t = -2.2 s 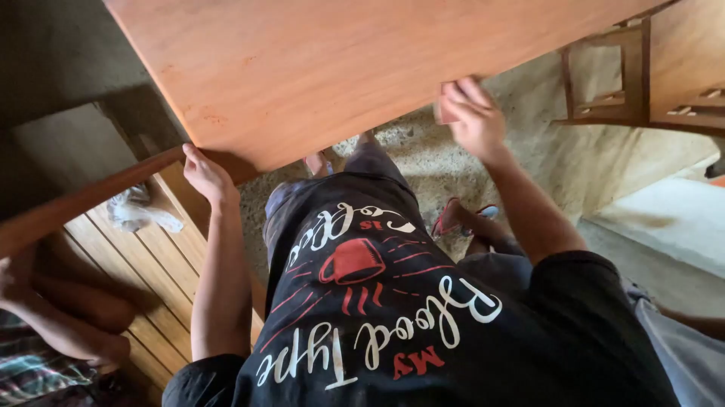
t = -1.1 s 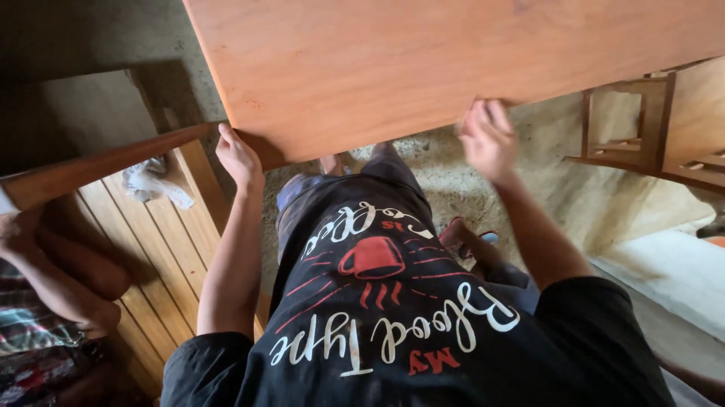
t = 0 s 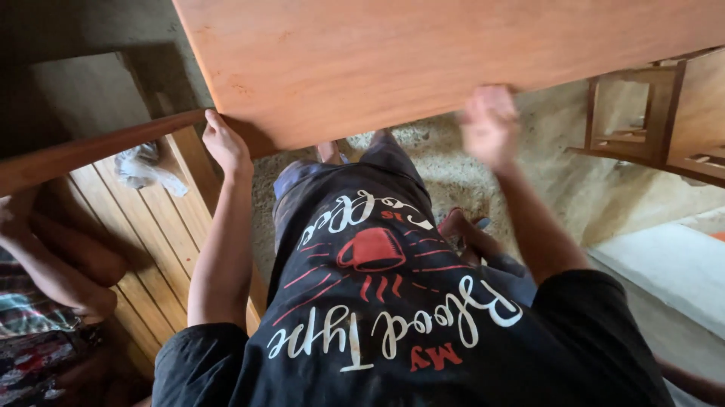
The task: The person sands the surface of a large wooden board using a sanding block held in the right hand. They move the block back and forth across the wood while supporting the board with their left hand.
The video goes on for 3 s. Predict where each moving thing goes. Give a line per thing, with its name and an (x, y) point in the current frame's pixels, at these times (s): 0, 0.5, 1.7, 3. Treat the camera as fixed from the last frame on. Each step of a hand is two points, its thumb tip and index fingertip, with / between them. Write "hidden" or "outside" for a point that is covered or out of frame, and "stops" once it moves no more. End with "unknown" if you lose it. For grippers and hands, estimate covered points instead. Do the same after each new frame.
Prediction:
reddish-brown sanding block: (480, 104) (502, 91) (460, 85) (395, 88)
left hand: (209, 109)/(236, 121) (214, 113)/(237, 126) (216, 110)/(223, 110) (214, 128)/(233, 126)
right hand: (452, 121)/(458, 100) (445, 137)/(484, 85) (419, 141)/(429, 91) (376, 122)/(375, 100)

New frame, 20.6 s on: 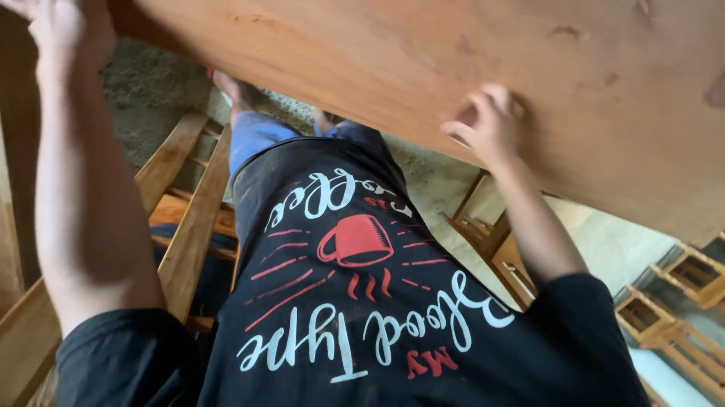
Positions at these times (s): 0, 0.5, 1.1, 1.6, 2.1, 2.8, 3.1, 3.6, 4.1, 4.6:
reddish-brown sanding block: (473, 116) (334, 50) (462, 129) outside (363, 62) (371, 77) (344, 89) (435, 126) (548, 169) (525, 193)
left hand: outside outside outside outside (370, 79)/(358, 10) (355, 94)/(374, 96) (350, 133)/(358, 99) (434, 156)/(451, 131) (522, 181)/(555, 157) (243, 74)/(241, 43)
right hand: (441, 129)/(465, 102) (314, 76)/(330, 40) (434, 141)/(458, 121) outside (387, 45)/(372, 34) (584, 161)/(587, 162) (576, 165)/(580, 167) (587, 165)/(588, 160) (545, 183)/(562, 164) (515, 190)/(529, 179)

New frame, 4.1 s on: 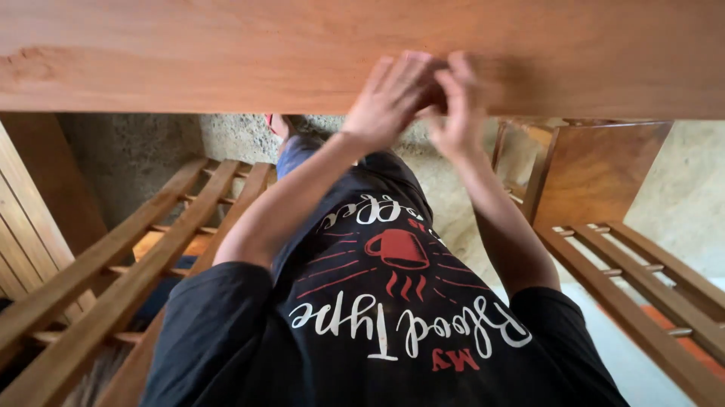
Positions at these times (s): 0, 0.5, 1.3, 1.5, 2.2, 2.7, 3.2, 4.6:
reddish-brown sanding block: (428, 86) (416, 127) (252, 110) (366, 121) (348, 120) (395, 114) (387, 76) (208, 116)
left hand: (412, 114)/(429, 66) (34, 104)/(60, 79) (72, 99)/(78, 99) (100, 101)/(75, 101) (39, 96)/(76, 90) (40, 92)/(76, 82) (38, 92)/(72, 81) (33, 93)/(73, 92)
right hand: (425, 106)/(442, 72) (409, 129)/(408, 108) (258, 129)/(251, 100) (375, 127)/(352, 112) (338, 131)/(328, 112) (410, 124)/(392, 103) (390, 97)/(404, 66) (231, 123)/(211, 113)

